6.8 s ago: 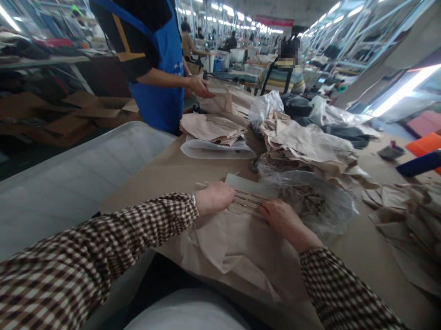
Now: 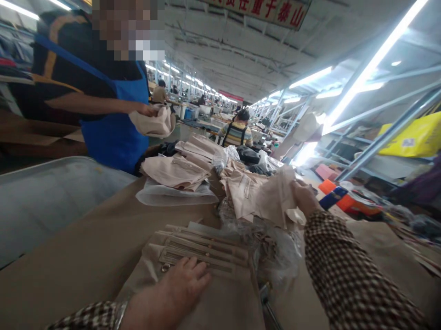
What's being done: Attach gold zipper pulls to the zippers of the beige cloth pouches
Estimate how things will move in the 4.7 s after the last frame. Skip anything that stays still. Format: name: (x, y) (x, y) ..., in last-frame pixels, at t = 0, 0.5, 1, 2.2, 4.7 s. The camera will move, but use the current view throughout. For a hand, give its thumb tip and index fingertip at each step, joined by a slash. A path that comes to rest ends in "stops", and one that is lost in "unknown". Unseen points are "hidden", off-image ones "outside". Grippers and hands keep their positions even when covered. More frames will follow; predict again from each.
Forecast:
beige zippered cloth pouch: hidden (282, 323) outside (196, 300) (196, 300)
beige zippered cloth pouch: hidden hidden (247, 223) (252, 194) outside

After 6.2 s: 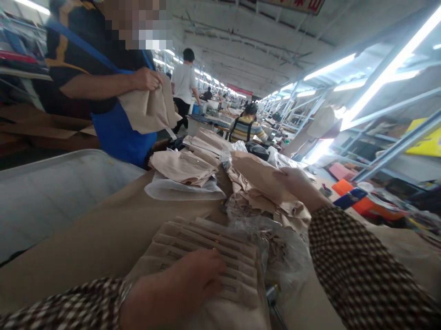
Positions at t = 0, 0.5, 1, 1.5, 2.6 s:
beige zippered cloth pouch: (265, 179) hidden outside outside hidden
left hand: (215, 281)/(228, 277) (263, 247)/(261, 227) (181, 244)/(191, 244) (193, 301)/(190, 294) outside
right hand: (274, 174)/(274, 180) (244, 217)/(240, 226) (292, 252)/(278, 260) (214, 278)/(209, 282) outside

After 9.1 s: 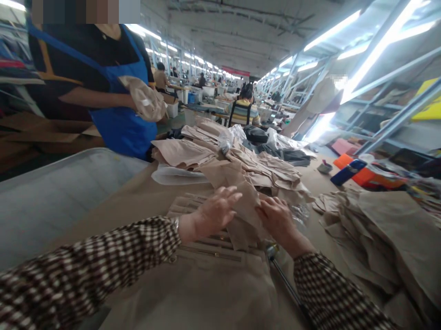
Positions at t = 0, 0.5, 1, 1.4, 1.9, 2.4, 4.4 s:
beige zippered cloth pouch: (238, 192) (233, 192) (248, 150) (257, 171) (225, 201) (202, 283) outside
beige fabric piece: (245, 234) (245, 228) (240, 200) (242, 216) stops
left hand: (233, 214)/(241, 198) (224, 209)/(225, 212) (209, 200)/(211, 204) (244, 198)/(242, 186) (234, 185)/(241, 184) (204, 200)/(218, 220) (184, 312)/outside
right hand: (257, 207)/(257, 206) (247, 197)/(247, 192) (272, 154)/(268, 155) (274, 157)/(269, 155) (321, 136)/(295, 143) (238, 233)/(227, 230) unknown

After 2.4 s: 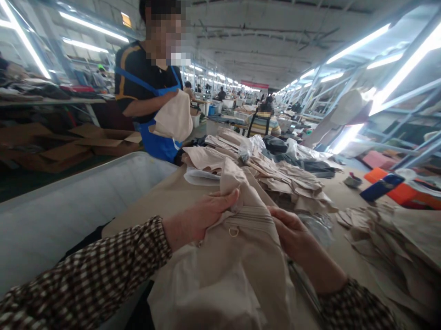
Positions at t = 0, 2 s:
beige zippered cloth pouch: (231, 261) outside
left hand: (240, 190)/(249, 206) (224, 269)/(203, 277)

